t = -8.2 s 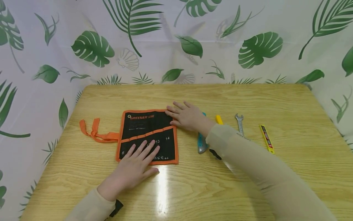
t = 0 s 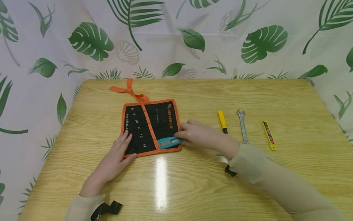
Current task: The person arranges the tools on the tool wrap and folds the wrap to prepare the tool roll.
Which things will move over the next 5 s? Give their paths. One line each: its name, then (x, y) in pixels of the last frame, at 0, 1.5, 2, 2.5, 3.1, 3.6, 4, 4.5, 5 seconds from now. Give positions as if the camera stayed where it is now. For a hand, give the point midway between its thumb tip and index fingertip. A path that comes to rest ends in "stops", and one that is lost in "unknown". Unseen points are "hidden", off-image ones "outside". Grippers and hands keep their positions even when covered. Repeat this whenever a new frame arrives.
teal utility knife: (177, 141) (173, 145) (174, 146) (171, 148) (167, 149) (167, 149) (167, 148) (165, 148) (161, 148)
right hand: (183, 138) (181, 143) (196, 141) (193, 145) (188, 146) (187, 145) (188, 145) (186, 147) (182, 146)

